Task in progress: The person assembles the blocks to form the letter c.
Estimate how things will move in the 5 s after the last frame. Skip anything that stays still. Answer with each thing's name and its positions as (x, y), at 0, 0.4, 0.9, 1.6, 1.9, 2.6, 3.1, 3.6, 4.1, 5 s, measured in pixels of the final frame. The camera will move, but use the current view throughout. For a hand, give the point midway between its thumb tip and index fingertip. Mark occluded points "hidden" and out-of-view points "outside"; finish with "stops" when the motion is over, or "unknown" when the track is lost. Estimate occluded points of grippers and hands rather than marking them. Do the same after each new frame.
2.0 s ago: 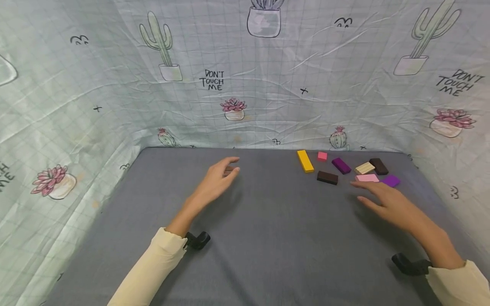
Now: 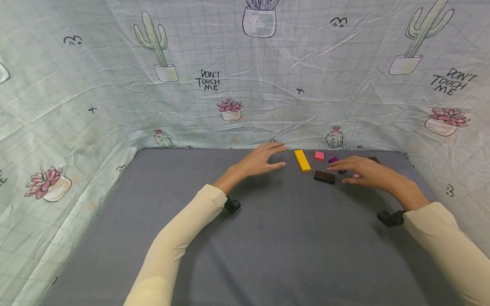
long yellow block: (302, 161) (302, 161) (302, 161) (302, 161) (302, 161) (303, 160) (304, 161) (303, 161) (299, 162) (288, 159)
left hand: (285, 157) (291, 155) (297, 157) (303, 161) (304, 164) (305, 165) (306, 165) (305, 165) (300, 165) (289, 162)
right hand: (336, 177) (330, 174) (329, 172) (327, 174) (325, 176) (324, 178) (324, 179) (325, 180) (326, 181) (329, 180)

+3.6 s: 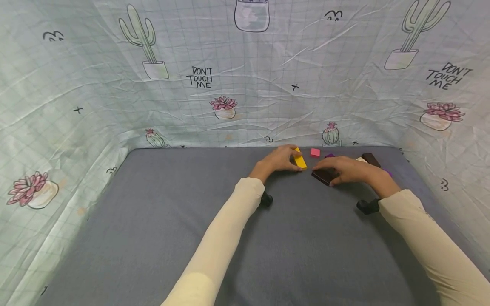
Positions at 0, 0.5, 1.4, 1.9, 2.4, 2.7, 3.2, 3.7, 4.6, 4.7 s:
long yellow block: (299, 159) (295, 160) (284, 157) (274, 160) (256, 168) (247, 175) (241, 186) stops
dark brown block: (322, 177) (324, 176) (327, 176) (324, 179) (317, 181) (312, 184) (308, 187) (303, 189) (293, 199) (293, 198)
left hand: (301, 162) (296, 163) (285, 160) (273, 162) (256, 172) (247, 178) (242, 188) stops
right hand: (321, 178) (323, 178) (326, 178) (324, 180) (316, 183) (312, 185) (307, 188) (300, 191) (292, 201) (291, 201)

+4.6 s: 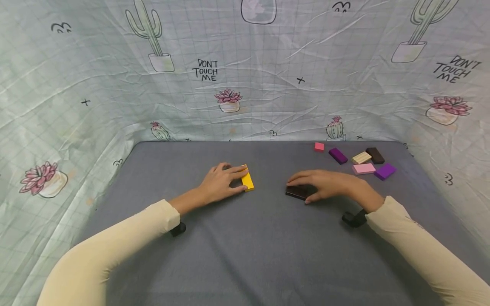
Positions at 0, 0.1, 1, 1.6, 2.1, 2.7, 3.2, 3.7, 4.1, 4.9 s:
dark brown block: (297, 192) (297, 192) (280, 197) (265, 201) (260, 200) stops
right hand: (296, 195) (295, 195) (276, 199) (262, 203) (259, 203) stops

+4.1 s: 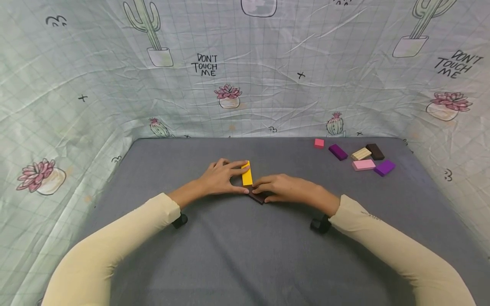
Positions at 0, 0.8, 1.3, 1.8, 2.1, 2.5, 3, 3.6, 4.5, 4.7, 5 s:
dark purple block: (338, 151) (338, 151) (338, 151) (338, 151) (338, 151) (338, 151) (338, 152) (335, 153) (310, 152) (304, 152) (298, 152)
right hand: (258, 200) (257, 200) (268, 189) (317, 164) (336, 154) (338, 153) (337, 153) (332, 154) (308, 153) (303, 153) (296, 153)

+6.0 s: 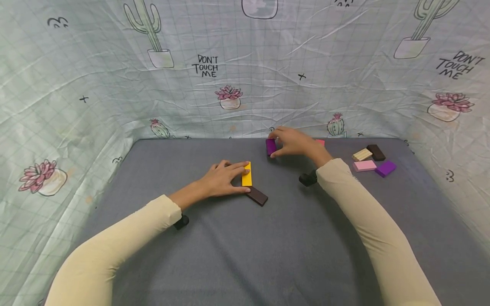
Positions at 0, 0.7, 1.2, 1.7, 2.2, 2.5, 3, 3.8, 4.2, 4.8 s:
dark purple block: (271, 148) (258, 150) (256, 151) (253, 153) stops
right hand: (269, 149) (256, 150) (256, 149) (252, 151) (251, 154) (252, 153) (255, 152) (254, 151) (253, 151) (249, 151)

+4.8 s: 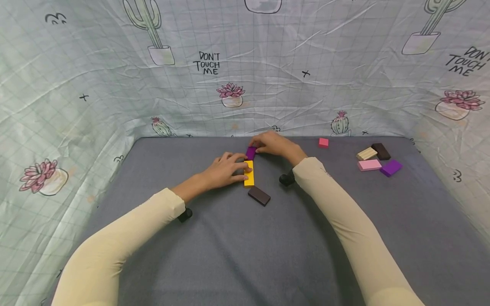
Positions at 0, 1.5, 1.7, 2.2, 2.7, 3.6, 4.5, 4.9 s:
light pink block: (370, 165) (370, 165) (370, 165) (370, 165) (369, 165) (369, 164) (366, 164) (357, 161)
right hand: (251, 150) (279, 145) (299, 147) (354, 156) (371, 162) (367, 163) (363, 167) (356, 165)

